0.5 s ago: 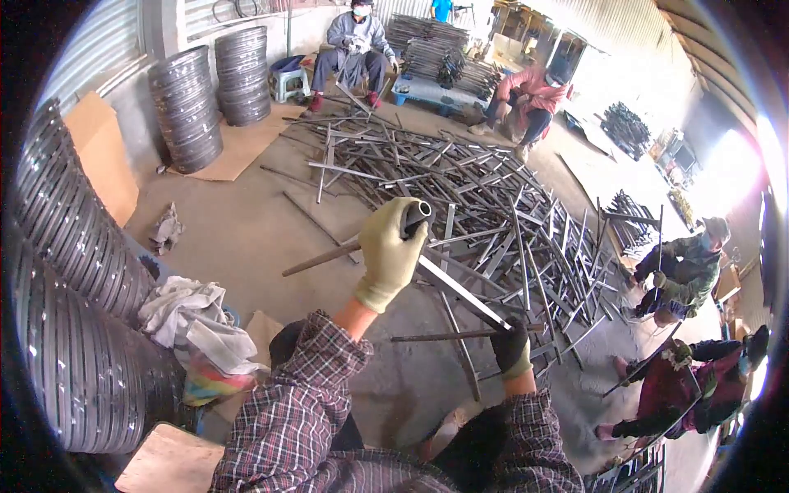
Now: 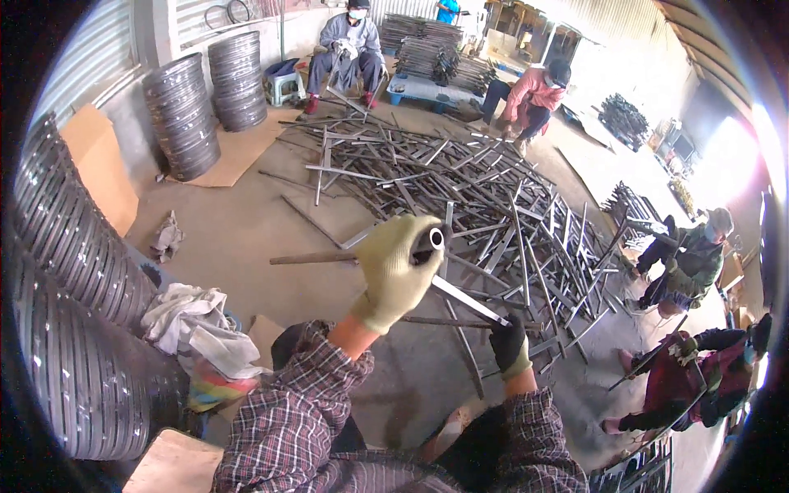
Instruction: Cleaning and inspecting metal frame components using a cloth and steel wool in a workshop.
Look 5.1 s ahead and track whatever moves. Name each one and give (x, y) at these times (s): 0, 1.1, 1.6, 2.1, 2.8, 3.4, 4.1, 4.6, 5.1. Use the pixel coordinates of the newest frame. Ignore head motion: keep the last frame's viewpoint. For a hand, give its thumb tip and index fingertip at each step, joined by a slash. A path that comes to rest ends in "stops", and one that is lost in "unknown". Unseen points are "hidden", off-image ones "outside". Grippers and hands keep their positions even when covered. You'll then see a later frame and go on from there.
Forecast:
H-shaped metal tube frame: (459, 295) (447, 294) (446, 285) (441, 278) (434, 276) (435, 275) (443, 280) (432, 279) (442, 284)
left hand: (437, 237)/(435, 224) (413, 226)/(409, 212) (410, 213)/(405, 197) (383, 227)/(382, 209) (362, 218)/(355, 201) (365, 217)/(358, 199) (373, 215)/(368, 209) (361, 220)/(354, 209) (352, 236)/(361, 240)
right hand: (490, 331)/(500, 318) (508, 318)/(501, 317) (508, 313)/(500, 318) (513, 308)/(500, 314) (499, 306)/(488, 310) (498, 305)/(489, 309) (518, 307)/(505, 308) (510, 307)/(500, 306) (548, 292)/(545, 279)

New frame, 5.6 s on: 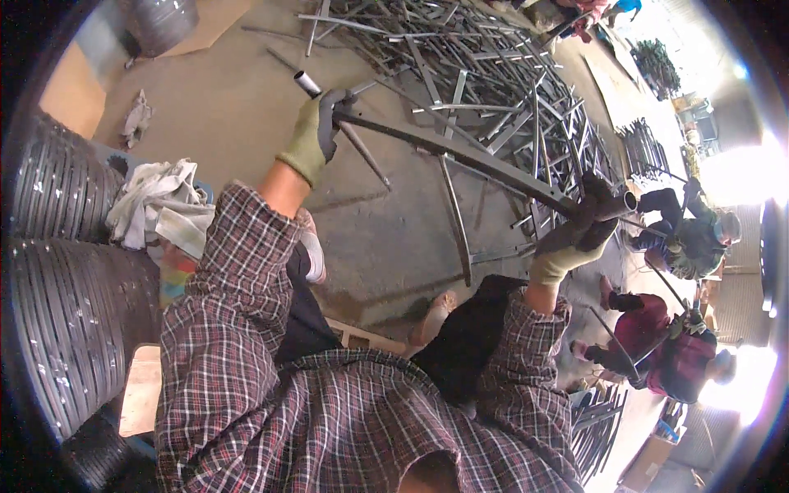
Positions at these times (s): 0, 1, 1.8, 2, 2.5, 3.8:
H-shaped metal tube frame: (461, 150) (452, 149) (462, 158) (466, 157) (465, 138) (485, 161)
left hand: (339, 90)/(349, 92) (335, 89)/(343, 91) (338, 104)/(344, 96) (342, 92)/(352, 97) (352, 51)/(354, 57) (398, 21)/(396, 29)
right hand: (599, 203)/(603, 182) (592, 201)/(598, 180) (601, 210)/(609, 188) (603, 202)/(608, 183) (590, 209)/(587, 191) (580, 232)/(581, 226)

